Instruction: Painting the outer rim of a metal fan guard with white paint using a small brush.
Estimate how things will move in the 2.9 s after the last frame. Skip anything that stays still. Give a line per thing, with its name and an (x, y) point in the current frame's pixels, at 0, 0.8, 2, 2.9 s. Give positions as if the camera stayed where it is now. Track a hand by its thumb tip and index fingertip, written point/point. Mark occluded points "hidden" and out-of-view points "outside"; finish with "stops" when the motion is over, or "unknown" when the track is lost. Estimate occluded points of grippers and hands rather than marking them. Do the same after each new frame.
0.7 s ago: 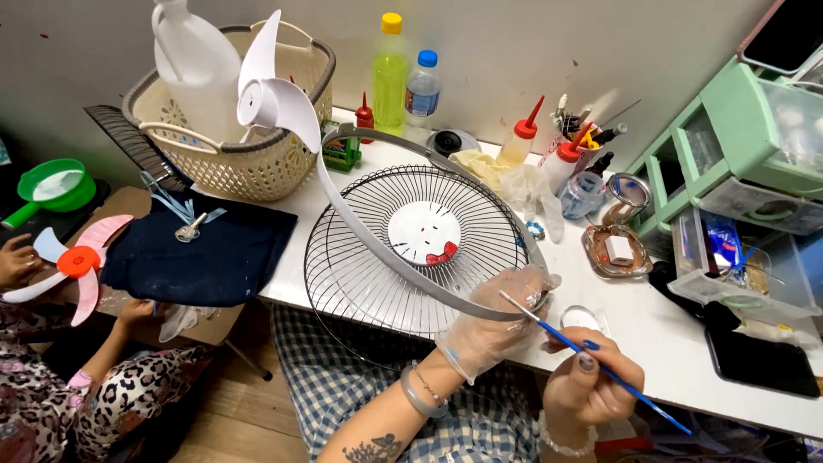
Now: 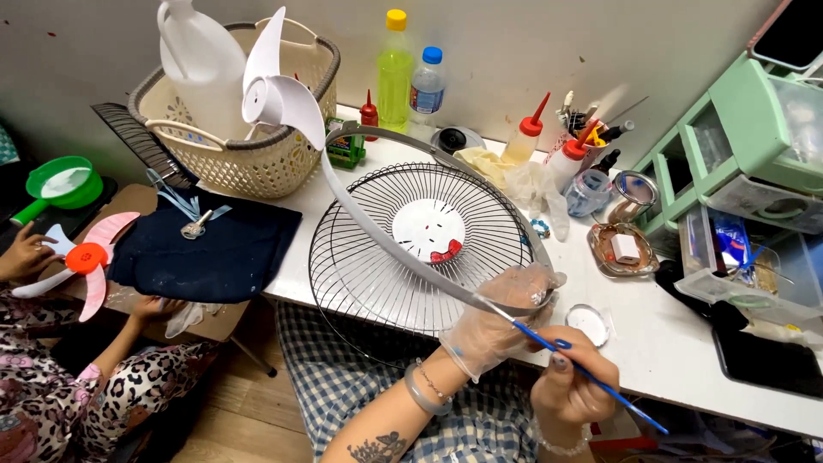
gray fan guard rim ring: (404, 257) (397, 254) (415, 240) (410, 248)
small blue paintbrush: (572, 363) (565, 363) (566, 362) (584, 347)
left hand: (544, 303)/(557, 282) (551, 313)/(559, 282) (543, 331)/(556, 285) (547, 299)/(559, 281)
right hand: (562, 355)/(567, 348) (559, 357)/(560, 352) (560, 350)/(558, 347) (619, 371)/(605, 355)

